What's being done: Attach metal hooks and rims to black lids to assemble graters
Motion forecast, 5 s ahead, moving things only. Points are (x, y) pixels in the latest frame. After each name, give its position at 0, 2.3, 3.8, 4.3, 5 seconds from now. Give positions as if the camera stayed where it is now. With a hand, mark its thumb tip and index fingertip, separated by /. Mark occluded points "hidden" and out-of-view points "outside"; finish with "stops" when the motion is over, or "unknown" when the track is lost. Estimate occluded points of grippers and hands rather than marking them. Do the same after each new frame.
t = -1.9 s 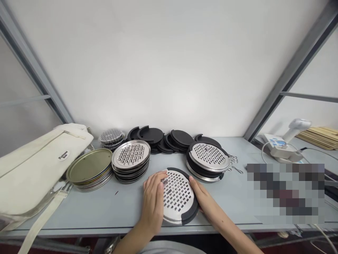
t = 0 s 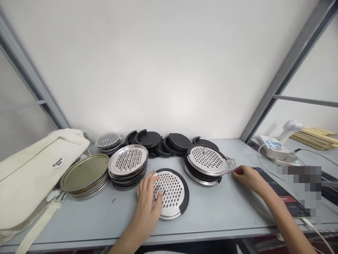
small metal wire hook: (232, 172) hidden (232, 166) (171, 161) (165, 158)
left hand: (159, 191)/(162, 181) (177, 181)/(180, 179) (173, 177)/(182, 173) (167, 159)/(170, 158) (162, 155)/(163, 159)

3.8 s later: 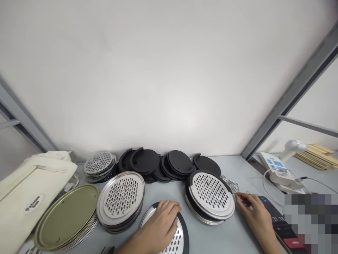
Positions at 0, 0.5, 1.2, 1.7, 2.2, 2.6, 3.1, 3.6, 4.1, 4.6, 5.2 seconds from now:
small metal wire hook: (237, 195) (172, 202) (165, 192) (165, 193) (166, 193) (168, 191) (169, 192) (168, 193) (167, 191) (166, 192) (166, 195)
left hand: (175, 219)/(185, 213) (168, 200)/(171, 196) (161, 189)/(163, 193) (164, 190)/(164, 193) (164, 191)/(164, 194) (166, 193)/(167, 197) (166, 192)/(168, 197) (167, 193)/(167, 198) (166, 191)/(165, 196) (166, 191)/(165, 199) (164, 192)/(161, 205)
right hand: (236, 197)/(236, 196) (173, 209)/(173, 213) (168, 193)/(165, 193) (167, 194)/(164, 195) (166, 195)/(166, 198) (169, 190)/(168, 194) (168, 190)/(169, 195) (168, 191)/(170, 197) (167, 189)/(169, 196) (166, 190)/(167, 199) (165, 194)/(165, 199)

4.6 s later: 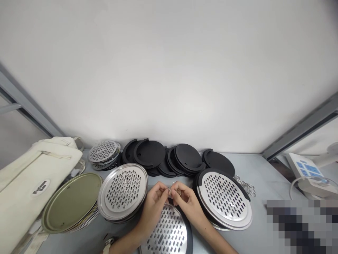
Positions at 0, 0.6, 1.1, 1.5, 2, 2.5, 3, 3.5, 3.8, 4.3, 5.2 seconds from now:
small metal wire hook: (171, 190) (170, 193) (170, 192) (170, 192) (170, 191) (168, 189) (170, 202) (169, 205) (165, 202) (165, 201) (169, 197)
left hand: (170, 189)/(169, 196) (168, 189)/(164, 202) (169, 189)/(166, 199) (169, 190)/(169, 194) (168, 189)/(167, 192) (164, 188)/(166, 187) (167, 190)/(167, 195) (168, 191)/(163, 201) (163, 188)/(161, 199) (164, 188)/(166, 193) (163, 200)/(166, 203)
right hand: (171, 189)/(172, 198) (169, 192)/(169, 197) (169, 193)/(170, 197) (170, 194)/(171, 198) (170, 190)/(171, 194) (170, 191)/(172, 196) (170, 203)/(171, 206) (168, 208)/(172, 210) (167, 215)/(169, 214) (170, 215)/(168, 215) (172, 200)/(172, 201)

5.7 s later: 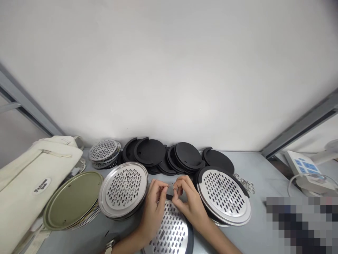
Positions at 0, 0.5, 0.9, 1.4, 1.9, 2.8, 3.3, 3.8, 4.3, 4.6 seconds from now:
left hand: (165, 189)/(168, 192) (167, 190)/(170, 194) (166, 192)/(170, 196) (168, 197)/(172, 199) (164, 194)/(169, 196) (162, 193)/(169, 193) (161, 193)/(168, 192) (163, 193)/(170, 193) (160, 192)/(166, 192) (161, 194)/(170, 193)
right hand: (177, 193)/(175, 193) (177, 192)/(174, 191) (175, 192)/(173, 192) (175, 193)/(173, 193) (172, 190)/(173, 193) (171, 186)/(169, 191) (171, 191)/(169, 193) (172, 188)/(171, 195) (170, 192)/(167, 195) (171, 188)/(169, 193)

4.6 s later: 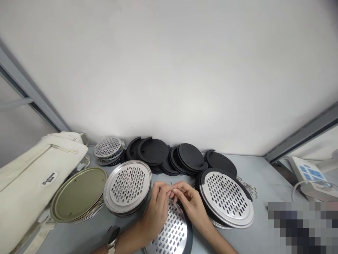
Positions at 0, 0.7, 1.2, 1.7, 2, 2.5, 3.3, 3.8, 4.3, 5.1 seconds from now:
right hand: (174, 187)/(172, 192) (172, 190)/(172, 196) (170, 193)/(171, 195) (171, 192)/(172, 196) (171, 191)/(171, 194) (172, 190)/(171, 194) (171, 192)/(171, 194) (173, 189)/(172, 196) (170, 195)/(171, 196) (171, 195)/(169, 185)

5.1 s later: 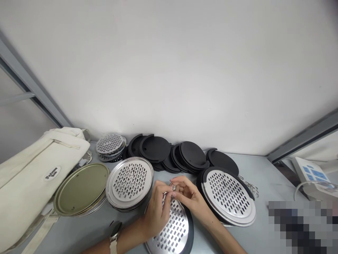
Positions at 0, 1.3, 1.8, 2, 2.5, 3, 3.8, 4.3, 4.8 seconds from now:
round perforated metal grater with black lid: (169, 226) (169, 226) (169, 226) (169, 226) (169, 226) (168, 227) (169, 219) (174, 215) (174, 212)
small metal wire hook: (174, 188) (175, 189) (175, 190) (176, 189) (183, 212) (192, 221) (208, 239) (188, 216) (183, 215)
left hand: (167, 193)/(172, 193) (169, 194)/(172, 194) (171, 195)/(174, 197) (172, 196)/(175, 198) (171, 227)/(180, 228) outside/(177, 232) (160, 212)/(156, 199) (157, 217)/(155, 196) (169, 240)/(173, 209)
right hand: (174, 192)/(171, 183) (174, 190)/(177, 191) (175, 184)/(176, 187) (176, 184)/(174, 186) (182, 197)/(178, 204) (189, 226)/(196, 236) (200, 212)/(195, 226) (189, 214)/(186, 207) (182, 208)/(181, 206)

